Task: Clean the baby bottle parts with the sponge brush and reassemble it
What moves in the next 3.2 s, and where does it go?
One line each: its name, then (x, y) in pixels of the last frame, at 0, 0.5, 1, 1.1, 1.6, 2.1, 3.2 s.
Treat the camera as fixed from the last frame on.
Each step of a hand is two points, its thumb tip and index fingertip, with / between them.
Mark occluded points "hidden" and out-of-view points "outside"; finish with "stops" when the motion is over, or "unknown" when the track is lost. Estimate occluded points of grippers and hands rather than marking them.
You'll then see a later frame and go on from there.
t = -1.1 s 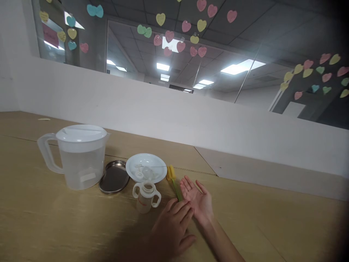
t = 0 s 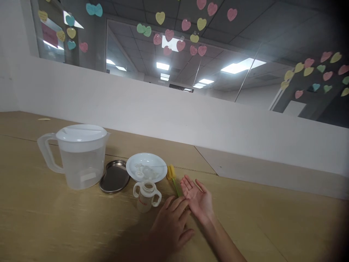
yellow sponge brush with green handle: (174, 182) (174, 182) (174, 182) (174, 182) (174, 182) (177, 184) (169, 166)
left hand: (197, 234)/(192, 214) (197, 229)/(201, 219) (141, 161)/(140, 165) (142, 163)/(140, 167) (139, 167)/(143, 170) (144, 166)/(145, 166) (151, 153)/(153, 151)
right hand: (192, 180)/(187, 176) (189, 181)/(185, 177) (167, 166)/(167, 164) (165, 166)/(165, 164) (179, 181)/(181, 176) (180, 194)/(178, 194) (167, 180)/(167, 169)

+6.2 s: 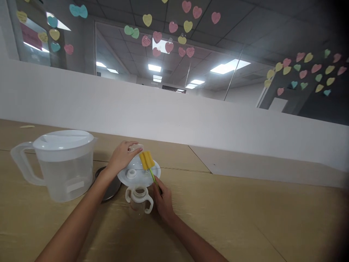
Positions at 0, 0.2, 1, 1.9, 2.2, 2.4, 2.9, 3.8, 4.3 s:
yellow sponge brush with green handle: (151, 171) (149, 173) (148, 178) (155, 169) (154, 169) (155, 168) (155, 169) (155, 170) (161, 168)
clear dome bottle cap: (135, 148) (139, 153) (140, 164) hidden hidden hidden (110, 177) stops
clear silicone nipple: hidden hidden hidden hidden hidden hidden hidden (143, 175) (142, 153)
left hand: (141, 148)/(138, 143) (144, 153)/(144, 147) (142, 173)/(148, 162) (109, 174)/(117, 165) (113, 175)/(119, 166) (127, 166)/(132, 161) (148, 177)/(148, 173) (143, 178)/(146, 174) (143, 153)/(143, 148)
right hand: (154, 184)/(151, 175) (153, 185)/(150, 176) (154, 189)/(148, 186) (157, 183)/(154, 181) (157, 183)/(153, 182) (157, 183)/(153, 181) (158, 183)/(154, 182) (158, 183)/(154, 182) (161, 179)/(159, 186)

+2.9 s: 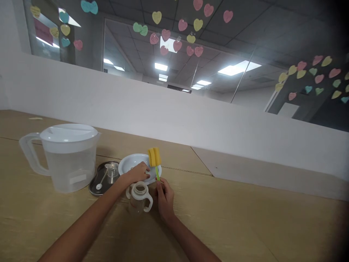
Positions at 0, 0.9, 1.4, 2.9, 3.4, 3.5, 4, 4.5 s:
white screw collar ring: (132, 171) (132, 171) (132, 171) (132, 171) (132, 171) (132, 171) (133, 161) (135, 149)
clear silicone nipple: hidden (144, 172) (144, 151) (116, 162) (107, 181) stops
left hand: (149, 175)/(149, 171) (144, 176)/(146, 172) (145, 151)/(145, 146) (113, 169)/(115, 168) (111, 172)/(113, 169) (120, 163)/(122, 162) (134, 172)/(133, 171) (136, 151)/(135, 152)

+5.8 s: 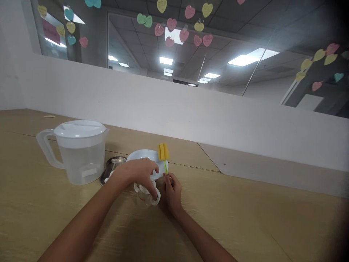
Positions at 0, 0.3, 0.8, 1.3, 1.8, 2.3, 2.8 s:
yellow sponge brush with green handle: (165, 162) (165, 161) (165, 161) (157, 165) (154, 167) (161, 173) (154, 178)
clear baby bottle with white handles: (146, 194) (147, 195) (151, 172) (137, 148) (141, 145) (155, 159) (145, 155)
left hand: (157, 196)/(158, 174) (143, 204)/(154, 185) (146, 180)/(157, 164) (139, 149)/(145, 143) (147, 147)/(149, 148) (162, 162)/(162, 164) (147, 159)/(155, 160)
right hand: (165, 174)/(163, 179) (165, 174)/(164, 181) (166, 174)/(163, 177) (162, 183)/(158, 175) (161, 185)/(156, 175) (162, 182)/(159, 176) (157, 193)/(153, 182)

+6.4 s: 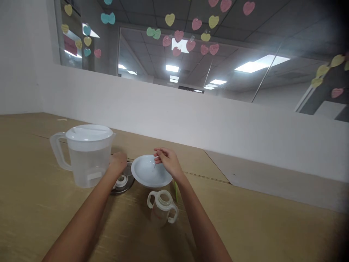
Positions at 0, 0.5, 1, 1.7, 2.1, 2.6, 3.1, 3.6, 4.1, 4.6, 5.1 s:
straw with clear disc and white weight: hidden (153, 150) (158, 153) (162, 154) (163, 153) (160, 152) (164, 153) (161, 153) (153, 161) (158, 161) (163, 162)
thin wire straw brush: (155, 164) hidden hidden hidden hidden hidden (168, 150) (169, 150) (179, 146) (164, 164) (165, 170)
left hand: (123, 163)/(124, 162) (152, 152)/(151, 155) (155, 153)/(157, 158) (159, 155)/(163, 160) (162, 155)/(162, 161) (162, 154)/(160, 161) (161, 155)/(160, 159) (159, 153)/(158, 157) (151, 158)/(151, 160) (150, 171)/(151, 172) (158, 160)/(158, 163)
right hand: (158, 150)/(153, 151) (204, 162)/(191, 154) (204, 169)/(193, 161) (177, 156)/(170, 154) (166, 148)/(160, 149) (163, 147)/(161, 147) (177, 143)/(173, 149) (181, 143)/(178, 149) (195, 141)/(190, 142) (172, 157)/(170, 158) (174, 170)/(171, 170)

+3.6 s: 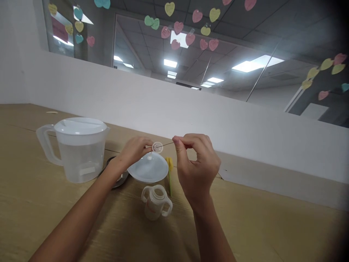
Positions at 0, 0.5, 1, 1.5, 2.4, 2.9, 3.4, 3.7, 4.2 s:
white screw collar ring: (117, 178) (117, 178) (117, 178) (117, 178) (117, 178) (117, 178) (114, 176) (136, 160) (172, 154)
straw with clear disc and white weight: (157, 148) (148, 156) (153, 157) (158, 157) (165, 174) (160, 186) (158, 193) stops
thin wire straw brush: (166, 144) (176, 140) (160, 159) (161, 165) (154, 167) (147, 168) stops
left hand: (155, 148)/(154, 152) (146, 153)/(147, 155) (145, 166)/(146, 167) (154, 156)/(154, 158) (170, 170)/(166, 173) (136, 168)/(137, 170) (117, 171)/(120, 167) (133, 156)/(136, 159) (160, 141)/(162, 146)
right hand: (178, 138)/(175, 144) (192, 136)/(188, 137) (168, 152)/(165, 153) (170, 165)/(166, 166) (170, 156)/(164, 152) (163, 177)/(156, 175) (162, 175)/(156, 170) (153, 170)/(152, 158) (158, 158)/(159, 132)

